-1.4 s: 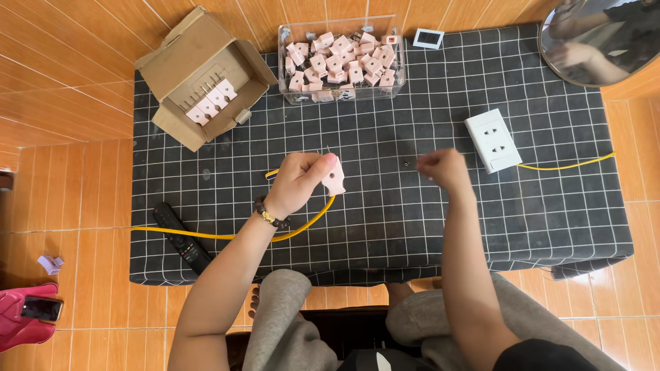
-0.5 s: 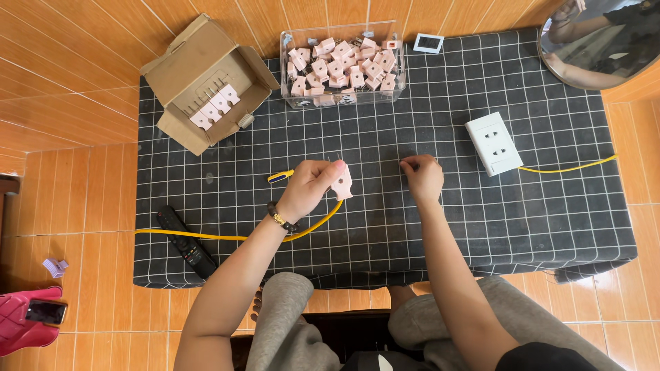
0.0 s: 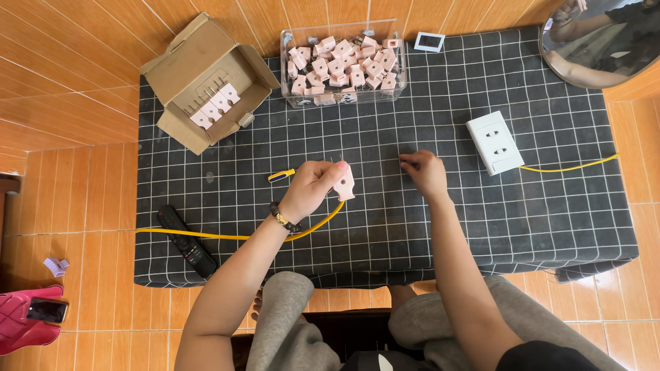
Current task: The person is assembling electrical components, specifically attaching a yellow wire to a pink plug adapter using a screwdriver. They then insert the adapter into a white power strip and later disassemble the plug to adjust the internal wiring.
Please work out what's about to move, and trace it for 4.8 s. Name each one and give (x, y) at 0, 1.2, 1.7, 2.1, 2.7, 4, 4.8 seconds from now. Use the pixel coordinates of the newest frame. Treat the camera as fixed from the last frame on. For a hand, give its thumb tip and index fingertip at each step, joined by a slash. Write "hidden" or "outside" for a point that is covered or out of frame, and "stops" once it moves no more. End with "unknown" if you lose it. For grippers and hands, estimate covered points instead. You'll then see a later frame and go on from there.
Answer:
tiny metal screw: (406, 167) (406, 167) (406, 167) (406, 167) (406, 167) (366, 171) hidden
right hand: (402, 165)/(400, 157) (345, 187)/(346, 178) (340, 192)/(342, 164) (341, 188)/(340, 164) (419, 170)/(420, 163) (368, 166)/(371, 159) (352, 179)/(368, 174)

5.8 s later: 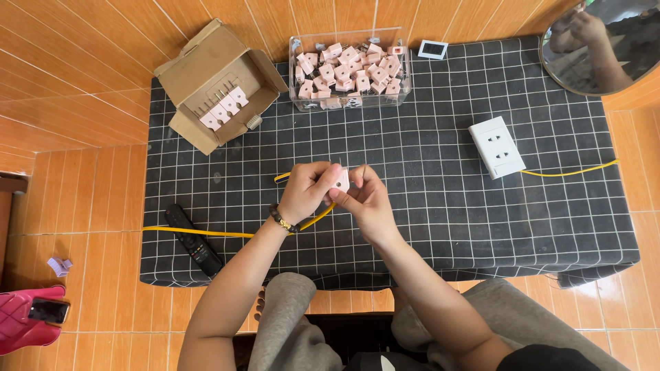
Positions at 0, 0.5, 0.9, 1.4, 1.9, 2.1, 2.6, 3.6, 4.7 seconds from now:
pink plug with yellow cable: (339, 181) (340, 177) (341, 176) (383, 153) (386, 154) (385, 154) (383, 152) (372, 156) (367, 158)
yellow and blue screwdriver: (284, 176) (297, 172) (298, 169) (309, 189) (343, 203) (340, 200) (343, 200) (340, 189) (345, 190)
left hand: (339, 163)/(332, 194) (290, 193)/(291, 179) (292, 186)/(289, 175) (303, 199)/(299, 187) (339, 211)/(343, 208) (333, 209)/(345, 212) (332, 212)/(349, 212) (336, 201)/(354, 190) (345, 203)/(363, 192)
right hand: (329, 190)/(354, 187) (328, 187)/(362, 199) (328, 188)/(359, 201) (372, 162)/(398, 183) (376, 163)/(401, 184) (375, 164)/(401, 184) (368, 162)/(396, 185) (367, 167)/(382, 184) (364, 169)/(379, 185)

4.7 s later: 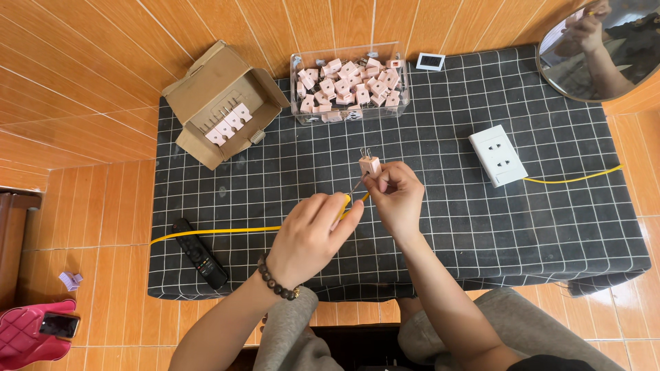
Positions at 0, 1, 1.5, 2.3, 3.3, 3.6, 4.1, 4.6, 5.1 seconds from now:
left hand: (347, 212)/(365, 200) (345, 202)/(337, 169) (346, 202)/(338, 175) (330, 208)/(341, 191) (339, 206)/(339, 202) stops
right hand: (367, 177)/(382, 193) (367, 175)/(382, 190) (363, 178)/(379, 193) (361, 178)/(376, 172) (357, 176)/(362, 168) stops

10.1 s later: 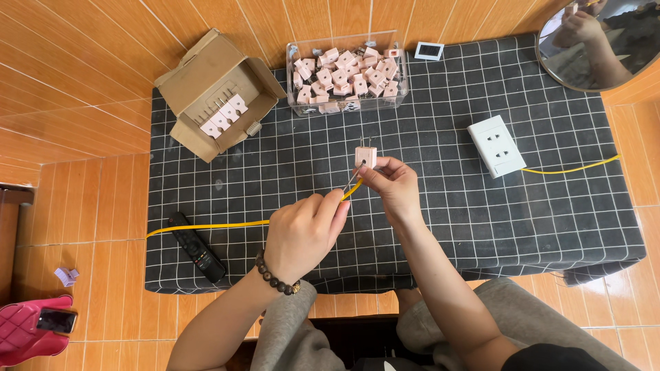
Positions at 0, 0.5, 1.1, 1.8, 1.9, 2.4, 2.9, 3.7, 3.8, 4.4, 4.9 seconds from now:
yellow and blue screwdriver: (342, 191) (342, 191) (342, 191) (335, 195) (335, 195) (331, 196) (336, 196) (329, 190) (327, 189) (320, 190) (320, 190)
left hand: (342, 203)/(341, 197) (343, 204)/(341, 196) (343, 204)/(341, 196) (336, 204)/(334, 195) (335, 205)/(334, 195) (335, 204)/(331, 194) (339, 204)/(336, 194) (330, 198)/(328, 189) (327, 197)/(329, 189) (326, 194)/(326, 182) (322, 200)/(322, 186)

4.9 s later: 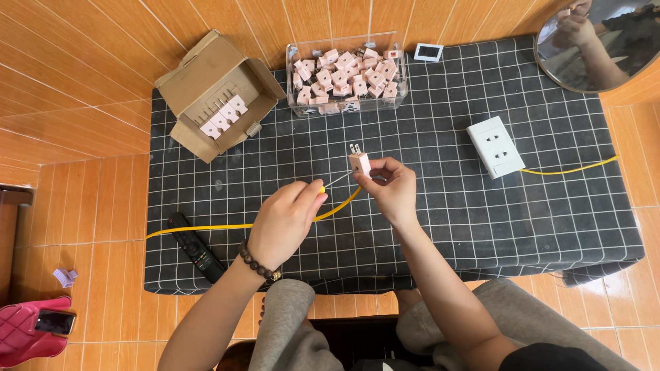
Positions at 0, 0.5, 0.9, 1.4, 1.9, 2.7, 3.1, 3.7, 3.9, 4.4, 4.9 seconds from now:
pink plug with yellow cable: (359, 165) (359, 164) (362, 161) (363, 165) (370, 167) (363, 181) (361, 176) (363, 183) (360, 178) (340, 176) (337, 184)
yellow and blue screwdriver: (321, 190) (324, 190) (320, 184) (287, 173) (290, 183) stops
white power strip: (495, 146) (495, 146) (495, 146) (495, 146) (495, 146) (495, 146) (495, 146) (479, 150) (410, 154) (357, 184) (357, 185)
left hand: (322, 199)/(322, 186) (320, 200)/(326, 189) (320, 192)/(329, 184) (288, 179)/(286, 171) (353, 212)/(359, 212) (360, 190)/(360, 166) (356, 182)/(356, 165) (356, 189)/(357, 173) (355, 183)/(354, 170) (344, 180)/(344, 167) (344, 188)/(340, 177)
right hand: (353, 175)/(364, 164) (354, 174)/(364, 163) (356, 172)/(364, 162) (356, 163)/(361, 160) (367, 164)/(364, 146) (372, 152)/(353, 182) (428, 143)/(415, 154) (482, 161)/(469, 164) (419, 166)/(404, 174) (367, 193)/(358, 205) (367, 195)/(360, 205)

